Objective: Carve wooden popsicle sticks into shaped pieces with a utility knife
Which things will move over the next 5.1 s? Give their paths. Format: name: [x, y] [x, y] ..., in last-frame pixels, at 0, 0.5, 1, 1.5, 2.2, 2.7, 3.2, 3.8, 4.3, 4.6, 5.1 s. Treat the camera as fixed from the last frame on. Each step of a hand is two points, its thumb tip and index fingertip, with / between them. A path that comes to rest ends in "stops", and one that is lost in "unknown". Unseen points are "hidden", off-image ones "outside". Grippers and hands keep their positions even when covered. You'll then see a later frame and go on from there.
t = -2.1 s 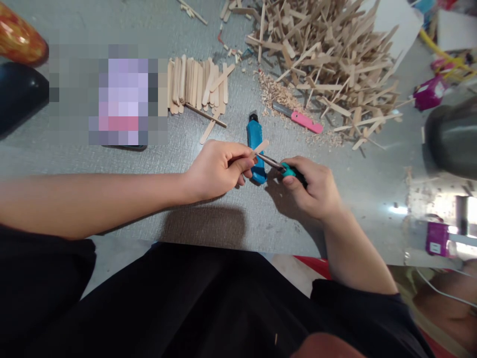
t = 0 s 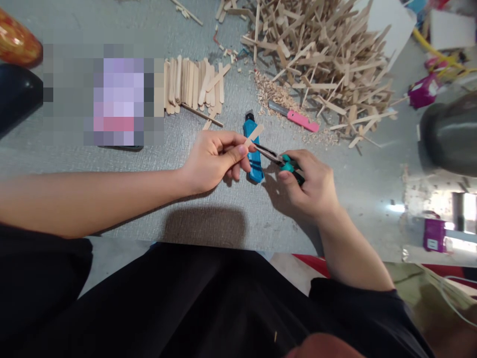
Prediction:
wooden popsicle stick: [248, 141] [247, 140] [252, 149] [251, 152] [248, 153] [252, 154] [252, 155] [251, 153] [251, 154] [251, 149] [249, 145]
teal-handled needle-nose pliers: [285, 163] [288, 163] [286, 166] [283, 170] [279, 174] [282, 169] [282, 171] [282, 174] [280, 180] [280, 177] [285, 169]
left hand: [259, 144]/[253, 153] [258, 144]/[253, 152] [265, 154]/[254, 163] [253, 161]/[248, 172] [244, 161]/[243, 175] [252, 164]/[251, 175] [250, 163]/[252, 173] [246, 162]/[244, 175] [249, 163]/[251, 170] [252, 158]/[251, 164] [259, 151]/[252, 160]
right hand: [278, 172]/[278, 163] [279, 172]/[279, 162] [280, 176]/[277, 166] [277, 177]/[273, 170] [274, 180]/[271, 176] [276, 179]/[272, 170] [277, 181]/[272, 171] [274, 182]/[275, 174] [277, 182]/[272, 192] [287, 169]/[273, 192] [277, 178]/[278, 167]

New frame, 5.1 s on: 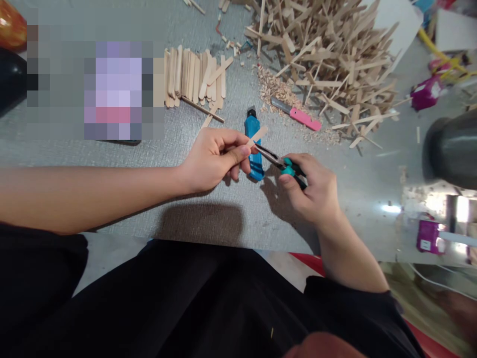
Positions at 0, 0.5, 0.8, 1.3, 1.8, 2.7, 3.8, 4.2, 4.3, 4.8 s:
teal-handled needle-nose pliers: [286, 167] [289, 165] [287, 168] [287, 168] [287, 167] [287, 170] [279, 183] [283, 171] [287, 168] [287, 165]
left hand: [261, 148]/[253, 157] [261, 144]/[254, 154] [267, 150]/[255, 164] [265, 151]/[247, 152] [262, 146]/[246, 149] [259, 150]/[246, 153] [264, 156]/[246, 156] [266, 145]/[247, 149] [265, 140]/[248, 148] [264, 137]/[251, 149]
right hand: [278, 176]/[279, 165] [280, 173]/[282, 163] [279, 178]/[278, 169] [282, 176]/[278, 168] [280, 175]/[277, 167] [277, 177]/[278, 169] [282, 178]/[271, 196] [279, 177]/[275, 174] [279, 176]/[278, 168] [278, 173]/[280, 164]

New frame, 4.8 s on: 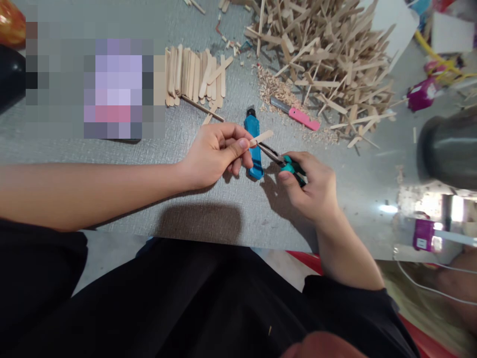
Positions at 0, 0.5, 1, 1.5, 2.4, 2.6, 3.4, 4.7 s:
wooden popsicle stick: [253, 141] [252, 141] [248, 142] [252, 150] [258, 154] [257, 156] [255, 153] [251, 142]
teal-handled needle-nose pliers: [286, 164] [285, 165] [284, 166] [283, 173] [285, 180] [286, 181] [283, 182] [273, 181]
left hand: [264, 135]/[251, 148] [264, 138]/[251, 149] [257, 139]/[243, 142] [262, 146]/[248, 150] [264, 158]/[251, 158] [261, 158]/[250, 160] [264, 156]/[244, 152] [253, 143]/[246, 143]
right hand: [277, 172]/[279, 163] [277, 173]/[278, 164] [279, 171]/[276, 167] [281, 177]/[271, 175] [287, 178]/[275, 186] [287, 180]/[276, 189] [287, 176]/[277, 195] [283, 171]/[264, 192]

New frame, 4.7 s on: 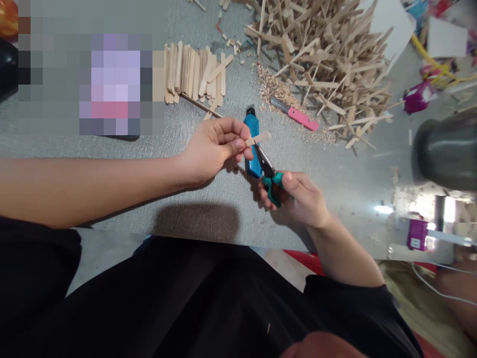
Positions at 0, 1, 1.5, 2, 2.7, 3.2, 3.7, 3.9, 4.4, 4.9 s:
wooden popsicle stick: [251, 141] [247, 133] [248, 132] [250, 142] [250, 145] [255, 150] [258, 154] [258, 155] [256, 160] [254, 160]
teal-handled needle-nose pliers: [272, 180] [311, 150] [288, 161] [288, 163] [286, 166] [284, 173] [286, 178] [285, 180] [287, 183] [284, 186]
left hand: [253, 142]/[246, 142] [248, 133]/[241, 134] [252, 131]/[244, 132] [252, 144]/[245, 141] [256, 135]/[247, 149] [257, 141]/[249, 153] [271, 154]/[250, 162] [272, 158]/[250, 161] [271, 165]/[248, 166] [270, 164]/[248, 167]
right hand: [282, 170]/[263, 191] [296, 156]/[305, 151] [277, 170]/[285, 156] [280, 172]/[280, 162] [280, 175]/[277, 166] [284, 179]/[272, 173] [289, 178]/[274, 178] [286, 178]/[273, 184] [288, 184]/[277, 190] [289, 182]/[275, 194]

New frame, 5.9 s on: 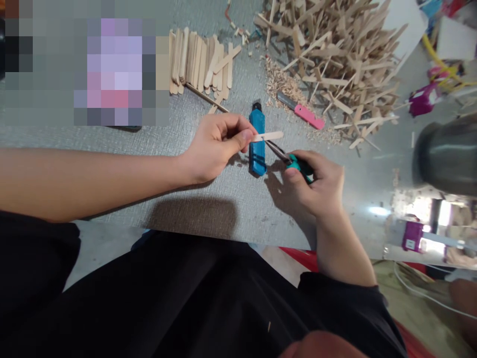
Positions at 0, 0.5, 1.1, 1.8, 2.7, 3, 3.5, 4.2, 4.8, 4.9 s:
wooden popsicle stick: [258, 137] [260, 142] [259, 145] [260, 152] [259, 156] [259, 156] [263, 153] [262, 159] stops
teal-handled needle-nose pliers: [292, 163] [292, 163] [291, 164] [288, 174] [289, 179] [290, 181] [290, 176] [289, 184] stops
left hand: [268, 131]/[253, 146] [267, 137]/[252, 148] [272, 139]/[254, 146] [270, 147]/[253, 150] [265, 153]/[252, 156] [270, 154]/[253, 156] [279, 151]/[251, 156] [275, 160]/[250, 162] stops
right hand: [283, 169]/[283, 161] [282, 171]/[285, 160] [284, 170]/[283, 161] [287, 178]/[277, 175] [288, 182]/[278, 180] [291, 181]/[277, 181] [291, 178]/[278, 178] [292, 182]/[276, 185] [288, 184]/[274, 189] [289, 185]/[275, 189]

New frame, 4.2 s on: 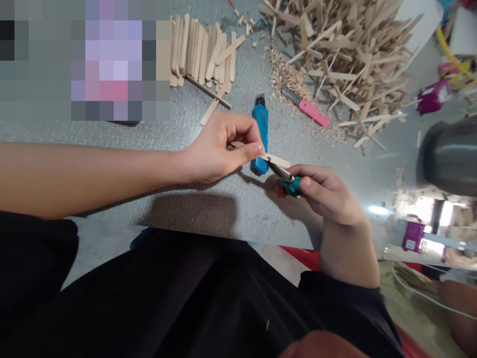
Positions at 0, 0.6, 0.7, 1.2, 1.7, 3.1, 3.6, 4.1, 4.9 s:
wooden popsicle stick: [265, 156] [262, 159] [263, 158] [268, 151] [271, 138] [269, 151] [267, 149] [269, 142] [263, 147]
teal-handled needle-nose pliers: [291, 183] [291, 182] [292, 183] [289, 183] [291, 171] [294, 173] [294, 176] [295, 178] [290, 180]
left hand: [278, 158]/[252, 160] [276, 159]/[250, 160] [277, 161]/[249, 160] [285, 155]/[255, 158] [275, 149]/[254, 149] [278, 145]/[252, 151] [272, 147]/[249, 146] [276, 145]/[249, 141] [272, 143]/[245, 141]
right hand: [295, 180]/[278, 183] [291, 183]/[276, 187] [292, 184]/[276, 188] [294, 180]/[271, 186] [296, 171]/[276, 172] [295, 176]/[279, 173] unknown

